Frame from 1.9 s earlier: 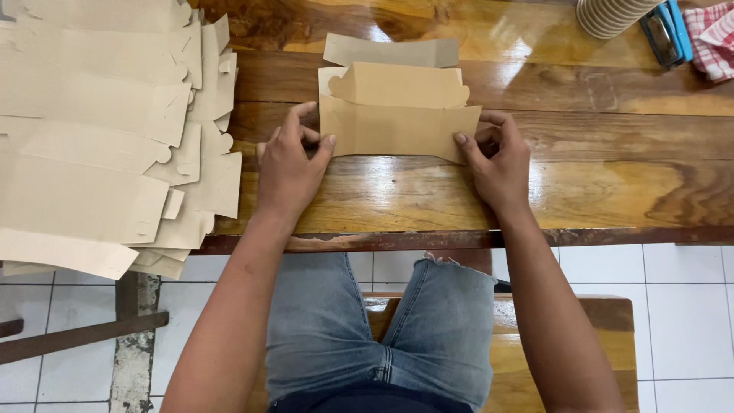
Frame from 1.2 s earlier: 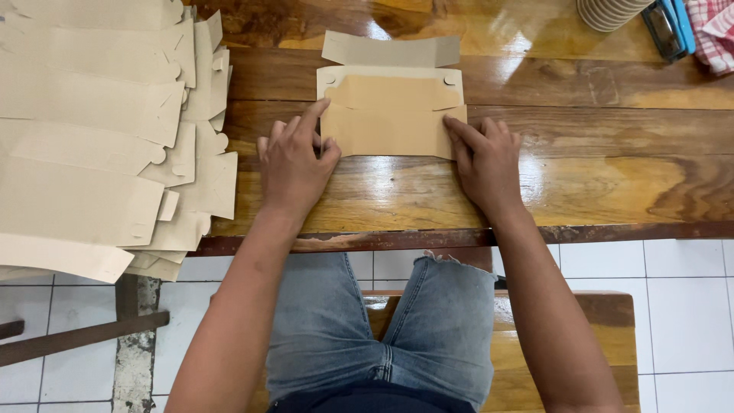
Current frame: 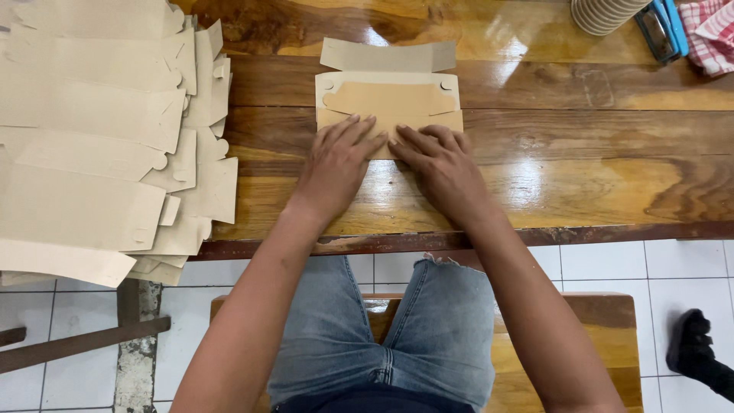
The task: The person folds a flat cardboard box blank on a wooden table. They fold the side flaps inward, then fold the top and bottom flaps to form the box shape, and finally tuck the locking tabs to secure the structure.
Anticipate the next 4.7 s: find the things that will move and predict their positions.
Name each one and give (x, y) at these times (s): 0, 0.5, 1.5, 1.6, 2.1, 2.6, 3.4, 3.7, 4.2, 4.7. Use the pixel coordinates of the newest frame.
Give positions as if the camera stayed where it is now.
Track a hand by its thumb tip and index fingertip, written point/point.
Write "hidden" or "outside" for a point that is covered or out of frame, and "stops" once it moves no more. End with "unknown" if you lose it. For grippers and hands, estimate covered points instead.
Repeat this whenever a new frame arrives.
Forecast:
left hand: (363, 154)/(386, 138) (384, 151)/(383, 138) (372, 153)/(378, 137) (379, 150)/(381, 135) (364, 155)/(378, 134) (386, 153)/(381, 129) (363, 158)/(375, 129) (366, 158)/(374, 125) (365, 163)/(338, 80) (362, 167)/(328, 75)
right hand: (415, 163)/(392, 146) (394, 154)/(391, 144) (419, 156)/(422, 141) (407, 153)/(420, 140) (425, 157)/(429, 139) (401, 159)/(423, 147) (425, 161)/(433, 147) (425, 161)/(434, 148) (424, 144)/(430, 131) (422, 147)/(410, 85)

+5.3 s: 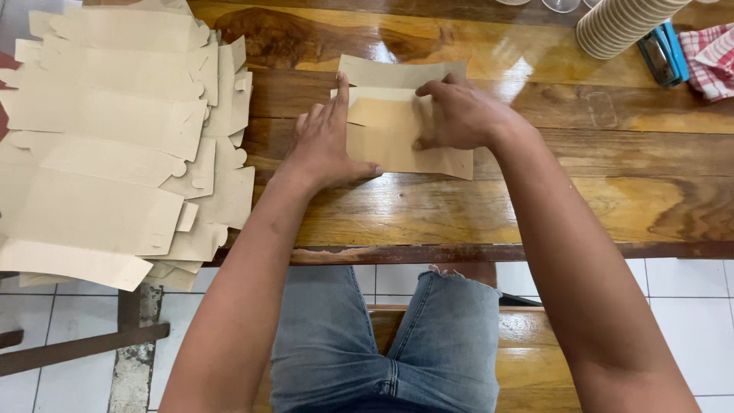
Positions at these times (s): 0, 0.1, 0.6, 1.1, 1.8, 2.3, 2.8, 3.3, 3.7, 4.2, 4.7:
tan cardboard box blank: (403, 122) (402, 121) (401, 124) (401, 135) (402, 156) (404, 156) (403, 156) (404, 149) stops
left hand: (383, 172)/(340, 73) (383, 172)/(338, 75) (353, 91)/(323, 57) (378, 93)/(358, 114) (374, 188)/(362, 120) (389, 214)/(388, 204) (386, 246)/(377, 229) (383, 210)/(378, 210) (380, 200)/(378, 181) (379, 198)/(375, 183) (394, 208)/(396, 202)
right hand: (413, 150)/(419, 92) (408, 139)/(420, 88) (417, 115)/(437, 101) (444, 200)/(435, 182) (422, 252)/(419, 224) (423, 251)/(420, 222) (430, 255)/(430, 226) (450, 215)/(441, 204) (442, 201)/(442, 181) (440, 201)/(440, 182) (421, 210)/(421, 200)

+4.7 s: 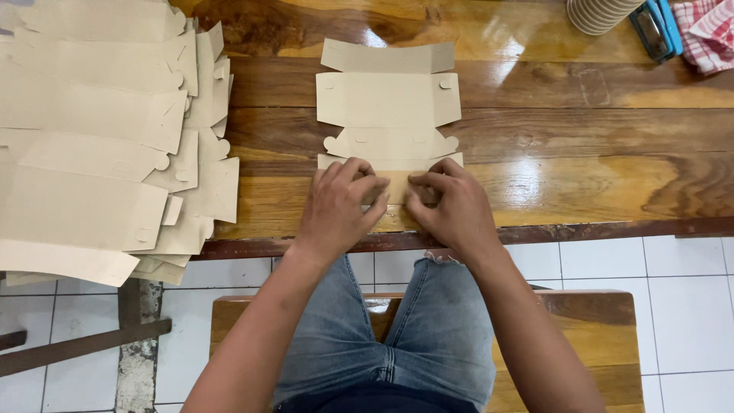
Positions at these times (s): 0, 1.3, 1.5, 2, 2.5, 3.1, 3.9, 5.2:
left hand: (382, 194)/(385, 189) (370, 201)/(375, 186) (378, 198)/(380, 177) (365, 201)/(365, 180) (365, 206)/(377, 183) (364, 200)/(366, 179) (363, 211)/(348, 174) (355, 206)/(351, 182)
right hand: (410, 195)/(410, 186) (421, 203)/(407, 188) (396, 198)/(384, 182) (415, 200)/(411, 182) (423, 200)/(410, 178) (422, 199)/(419, 179) (434, 206)/(446, 168) (363, 199)/(393, 164)

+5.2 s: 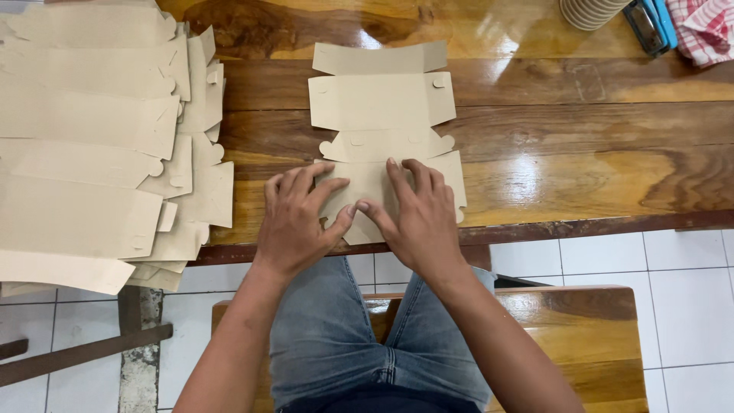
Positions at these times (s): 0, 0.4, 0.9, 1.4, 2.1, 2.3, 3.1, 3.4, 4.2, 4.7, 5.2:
tan cardboard box blank: (385, 145) (383, 142) (398, 161) stops
left hand: (351, 208)/(347, 184) (349, 209)/(344, 186) (347, 200)/(326, 168) (341, 190)/(325, 174) (318, 182)/(328, 158) (319, 182)/(329, 159) (364, 179)/(347, 142) (363, 179)/(345, 140) (347, 157)/(345, 138) (340, 156)/(325, 67) (334, 155)/(328, 82)
right hand: (359, 201)/(389, 165) (376, 206)/(389, 170) (444, 209)/(419, 176) (428, 185)/(427, 168) (431, 176)/(430, 152) (432, 175)/(428, 147) (433, 166)/(456, 129) stops

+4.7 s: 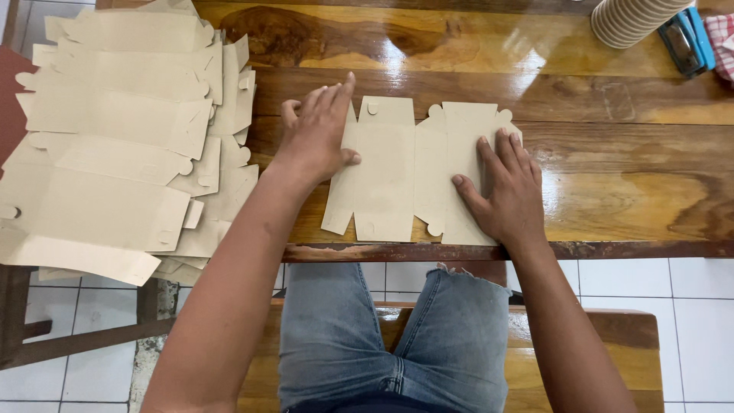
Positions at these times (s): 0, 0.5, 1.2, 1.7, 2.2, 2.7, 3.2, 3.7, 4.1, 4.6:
left hand: (361, 164)/(352, 77) (355, 163)/(354, 92) (355, 160)/(353, 142) (356, 163)/(352, 144) (354, 161)/(351, 152) (350, 158)/(344, 150) (348, 158)/(340, 132) (347, 158)/(341, 131) (347, 158)/(337, 140) (349, 160)/(338, 130)
right hand: (457, 179)/(481, 141) (454, 180)/(480, 142) (454, 179)/(479, 142) (456, 180)/(474, 148) (364, 149)/(340, 128) (363, 156)/(348, 128) stops

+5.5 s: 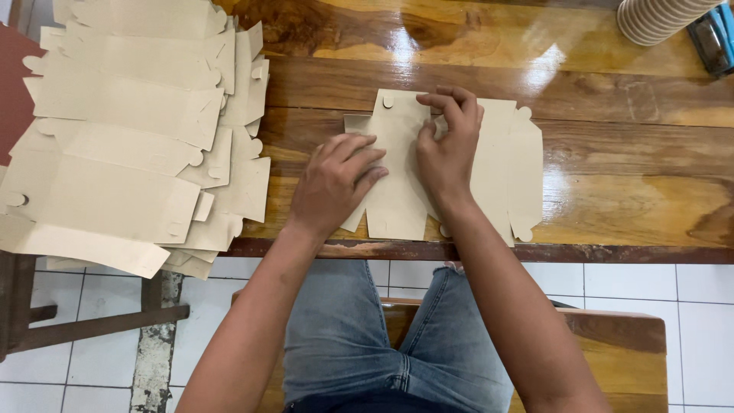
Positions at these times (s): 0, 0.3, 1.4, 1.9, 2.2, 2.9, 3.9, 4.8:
left hand: (384, 172)/(385, 156) (381, 172)/(382, 160) (383, 171)/(387, 145) (383, 171)/(386, 138) (383, 172)/(384, 143) (383, 170)/(386, 127) (384, 171)/(394, 133) (382, 170)/(386, 126)
right hand: (432, 129)/(419, 101) (413, 128)/(422, 79) (408, 146)/(398, 143) (405, 153)/(396, 146) (416, 146)/(411, 132) (409, 147)/(391, 118) (409, 148)/(398, 130) (433, 143)/(428, 132)

